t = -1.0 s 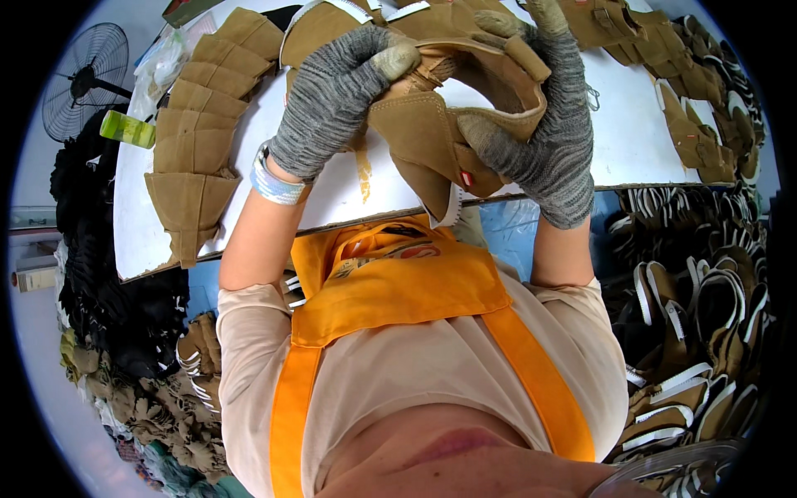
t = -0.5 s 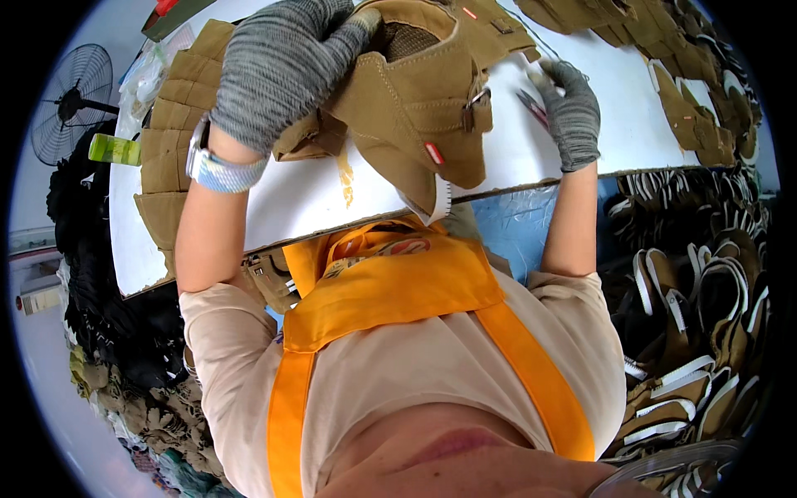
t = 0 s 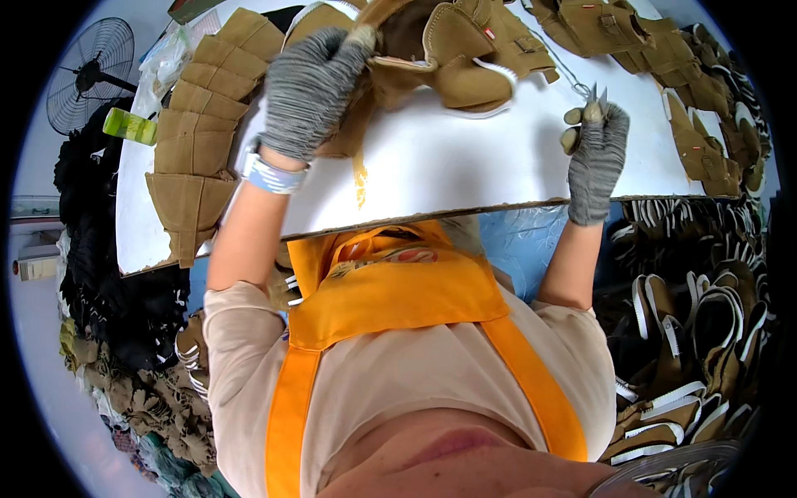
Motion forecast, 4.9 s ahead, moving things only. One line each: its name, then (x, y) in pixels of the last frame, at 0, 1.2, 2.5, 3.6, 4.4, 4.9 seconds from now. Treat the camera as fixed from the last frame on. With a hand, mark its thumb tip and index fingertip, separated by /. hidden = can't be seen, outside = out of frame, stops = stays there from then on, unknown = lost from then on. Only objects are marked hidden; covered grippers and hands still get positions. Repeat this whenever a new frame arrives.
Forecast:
brown suede shoe upper with buckle and red tag: (430, 56) (532, 125) (464, 141) (445, 177) (481, 172) (485, 163)
pink-handled thread snips: (596, 107) hidden (507, 183) (484, 162) (584, 172) (571, 208)
left hand: (373, 43)/(365, 52) (486, 146)/(512, 139) (454, 212)/(468, 205) (450, 191)/(471, 204) (513, 235)/(519, 217) (513, 276)/(532, 259)
right hand: (589, 104)/(582, 104) (544, 174)/(541, 170) (478, 198)/(502, 178) (468, 141)/(456, 121) (546, 148)/(563, 126) (542, 193)/(551, 177)

